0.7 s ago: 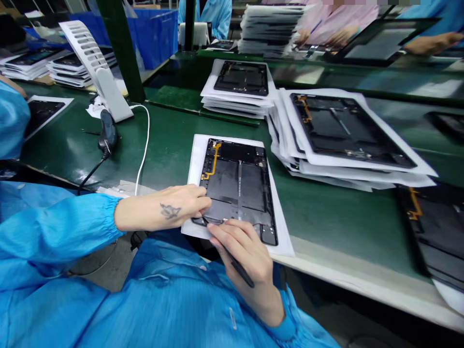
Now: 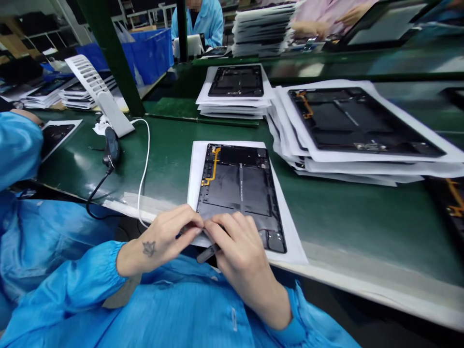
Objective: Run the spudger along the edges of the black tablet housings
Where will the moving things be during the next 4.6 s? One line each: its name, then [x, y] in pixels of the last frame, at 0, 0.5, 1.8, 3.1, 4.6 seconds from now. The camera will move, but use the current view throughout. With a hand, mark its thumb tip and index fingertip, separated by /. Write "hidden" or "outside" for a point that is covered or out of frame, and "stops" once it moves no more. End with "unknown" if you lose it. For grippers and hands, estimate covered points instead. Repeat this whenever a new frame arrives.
black spudger: [208, 252] [211, 243] [203, 256] hidden [251, 275]
left hand: [198, 226]/[201, 229] [196, 220]/[202, 219] [184, 225]/[198, 215] [199, 231]/[208, 203] [179, 223]/[197, 218]
right hand: [218, 228]/[203, 231] [213, 224]/[203, 229] [210, 233]/[198, 220] [214, 226]/[199, 218] [221, 255]/[211, 239]

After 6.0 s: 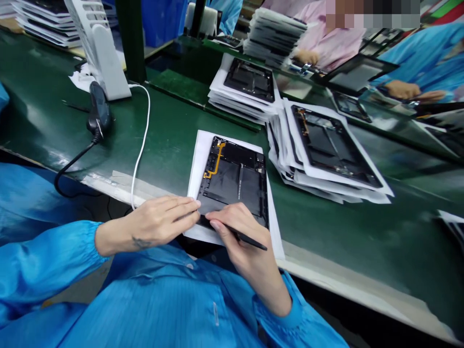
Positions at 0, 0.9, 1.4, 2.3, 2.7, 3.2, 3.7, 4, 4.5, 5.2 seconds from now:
black spudger: [238, 234] [250, 240] [245, 238] [244, 234] [246, 235] [244, 243] [262, 249] [272, 257] [250, 281] [262, 253]
left hand: [189, 219]/[199, 216] [193, 210]/[203, 210] [194, 217]/[201, 213] [182, 211]/[200, 215] [187, 213]/[201, 215] [190, 215]/[201, 216] [186, 213]/[200, 216] [188, 210]/[201, 216] [213, 226]/[217, 222] [202, 219]/[216, 222]
right hand: [215, 221]/[206, 224] [225, 224]/[216, 226] [219, 222]/[208, 221] [221, 220]/[212, 222] [221, 221]/[211, 224] [222, 229]/[213, 228] [236, 234]/[225, 233] [242, 232]/[233, 233] [231, 250]/[219, 239] [237, 233]/[228, 234]

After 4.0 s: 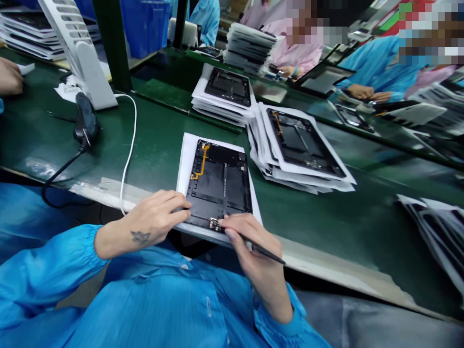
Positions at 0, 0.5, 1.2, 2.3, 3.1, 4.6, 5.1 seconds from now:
black tablet housing on white sheet: [220, 187] [220, 187] [220, 187] [220, 187] [220, 187] hidden [265, 38]
black spudger: [252, 246] [234, 270] [244, 243] [245, 251] [223, 227] [246, 205] [259, 195]
left hand: [176, 211]/[190, 215] [200, 223]/[205, 220] [190, 218]/[204, 220] [186, 216]/[203, 220] [170, 216]/[186, 215] unknown
right hand: [226, 226]/[218, 228] [217, 244]/[205, 234] [222, 228]/[214, 229] [224, 232]/[213, 230] [205, 214]/[195, 218] [247, 205]/[221, 202] [258, 190]/[230, 187]

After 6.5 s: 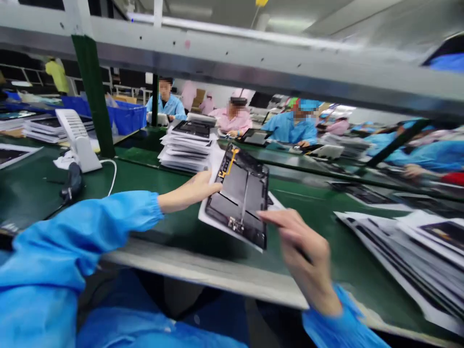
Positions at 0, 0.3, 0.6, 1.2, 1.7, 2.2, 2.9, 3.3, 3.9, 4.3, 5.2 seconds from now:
black tablet housing on white sheet: [240, 194] [194, 217] [189, 226] stops
black spudger: [301, 251] [237, 284] [181, 275] [178, 277] [163, 266] [171, 260] [162, 275] [158, 276] hidden hidden hidden
left hand: [223, 186]/[228, 186] [172, 215]/[176, 209] [150, 222]/[157, 217] [154, 245]/[153, 252] [155, 244]/[160, 246] [159, 238]/[160, 240] [151, 243]/[155, 246] [140, 246]/[155, 238] [142, 246]/[156, 243] [155, 256]/[166, 232] [153, 253]/[166, 231]
right hand: [278, 228]/[255, 219] [262, 301]/[231, 282] [167, 265]/[158, 257] [167, 263]/[158, 254] [168, 244]/[161, 251] [170, 244]/[162, 249] [168, 252]/[156, 248] [167, 253]/[155, 248] [175, 245]/[169, 228] [167, 251]/[157, 247] [167, 251]/[156, 247]

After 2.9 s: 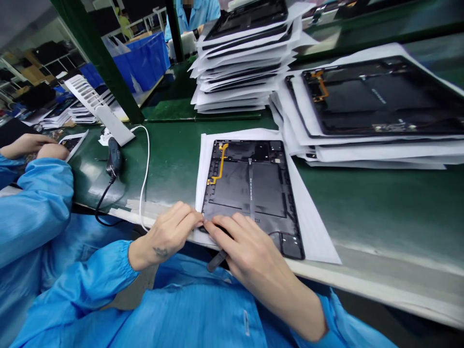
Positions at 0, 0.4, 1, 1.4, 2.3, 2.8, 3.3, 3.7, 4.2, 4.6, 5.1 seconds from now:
black spudger: [218, 260] [212, 260] hidden hidden hidden hidden [312, 248] [243, 291] [271, 271] [239, 239] [273, 262]
left hand: [198, 222]/[203, 224] [186, 225]/[201, 217] [187, 226]/[204, 221] [206, 233]/[216, 208] [202, 233]/[214, 208] [201, 231]/[213, 210] [183, 223]/[196, 213] [189, 229]/[206, 223] [201, 238]/[213, 224] [202, 240]/[211, 225] [199, 233]/[209, 228]
right hand: [222, 234]/[205, 226] [221, 235]/[204, 226] [229, 236]/[217, 208] [220, 234]/[205, 227] [220, 231]/[206, 225] [208, 231]/[208, 227] [285, 219]/[253, 204] [228, 252]/[209, 241] [238, 244]/[222, 237] [216, 226]/[207, 231] [249, 243]/[234, 243]

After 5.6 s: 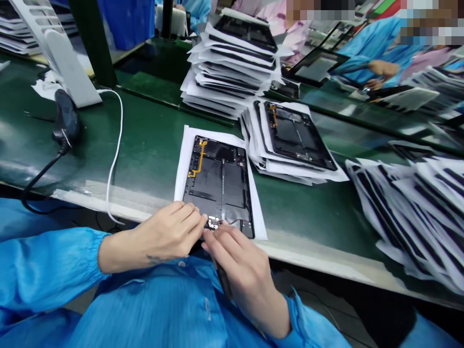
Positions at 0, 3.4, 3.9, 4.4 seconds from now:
stack of tablet housings and white sheets: [412, 222] hidden hidden outside

